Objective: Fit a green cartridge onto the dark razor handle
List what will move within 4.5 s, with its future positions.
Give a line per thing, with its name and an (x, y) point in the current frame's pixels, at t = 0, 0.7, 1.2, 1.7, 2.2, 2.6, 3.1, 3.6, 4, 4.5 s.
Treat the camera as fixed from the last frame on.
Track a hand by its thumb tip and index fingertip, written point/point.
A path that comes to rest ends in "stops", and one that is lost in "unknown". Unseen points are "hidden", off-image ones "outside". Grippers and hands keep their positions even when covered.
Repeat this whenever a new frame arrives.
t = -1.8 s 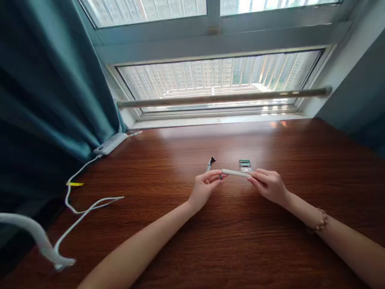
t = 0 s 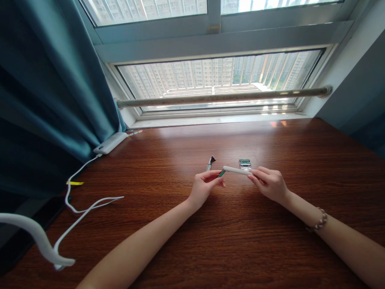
left hand: (223, 179)/(224, 174) (219, 176)/(221, 173) (221, 177)/(223, 173) (222, 178)/(227, 178) (226, 181)/(231, 181) (226, 182)/(230, 179) (218, 172)/(226, 169) (222, 181)/(222, 170) (223, 181)/(222, 168) (223, 182)/(219, 167)

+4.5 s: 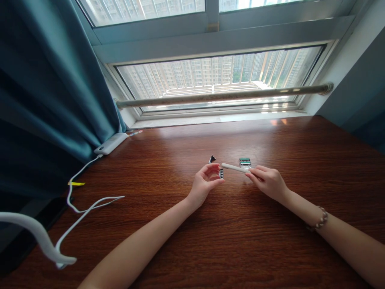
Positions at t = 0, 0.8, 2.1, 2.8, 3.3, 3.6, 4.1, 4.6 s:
white toothbrush: (240, 169) (239, 175) (241, 169) (258, 153) (261, 158) (262, 158) (270, 165) (270, 165)
left hand: (223, 182)/(219, 166) (227, 186)/(220, 164) (224, 181)/(226, 172) (223, 179)/(224, 172) (224, 179)/(225, 174) (224, 180)/(225, 176) (225, 181)/(224, 177) (223, 181)/(222, 176)
right hand: (249, 176)/(249, 176) (249, 180)/(247, 176) (250, 176)/(249, 174) (261, 158)/(259, 158) (265, 161)/(263, 161) (266, 162)/(264, 161) (239, 171)/(235, 169) (225, 175)/(220, 168)

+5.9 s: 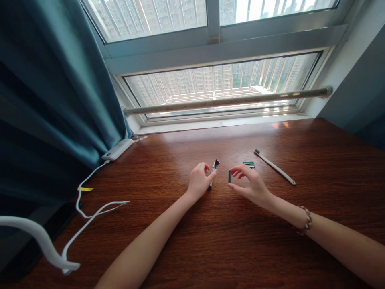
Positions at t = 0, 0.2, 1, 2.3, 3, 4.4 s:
green razor cartridge: (230, 177) (229, 178) (228, 181) (237, 167) (235, 173) (234, 174)
dark and silver razor handle: (213, 173) (214, 170) (219, 177) (225, 189) (227, 193) (226, 194)
left hand: (216, 170)/(211, 172) (215, 174)/(211, 176) (226, 176)/(230, 184) (226, 178)/(232, 188) (229, 182)/(233, 195) (228, 183)/(231, 195)
right hand: (230, 184)/(230, 172) (230, 186)/(229, 173) (229, 189)/(227, 173) (243, 173)/(233, 165) (242, 178)/(229, 170) (240, 179)/(230, 169)

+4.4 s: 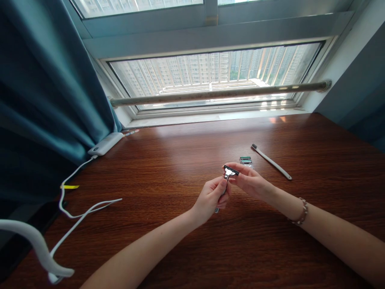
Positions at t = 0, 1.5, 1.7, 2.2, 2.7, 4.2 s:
green razor cartridge: (231, 170) (232, 163) (248, 160) (282, 154) (299, 145) (295, 151)
dark and silver razor handle: (223, 191) (226, 185) (242, 182) (278, 178) (310, 169) (305, 164)
clear case of spare cartridges: (246, 161) (266, 161) (283, 161) (321, 159) (330, 158) (330, 159)
left hand: (225, 180)/(228, 192) (226, 166)/(229, 175) (243, 162)/(245, 173) (280, 161)/(283, 169) (304, 152)/(308, 159) (288, 172)/(286, 172)
right hand: (237, 176)/(227, 166) (265, 169)/(256, 149) (283, 170)/(274, 147) (323, 167)/(313, 147) (334, 165)/(320, 148) (303, 165)/(302, 166)

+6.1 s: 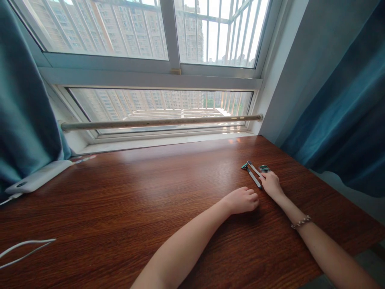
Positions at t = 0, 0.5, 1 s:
right hand: (261, 176)/(260, 174) (254, 179)/(254, 180) (252, 179)/(252, 174)

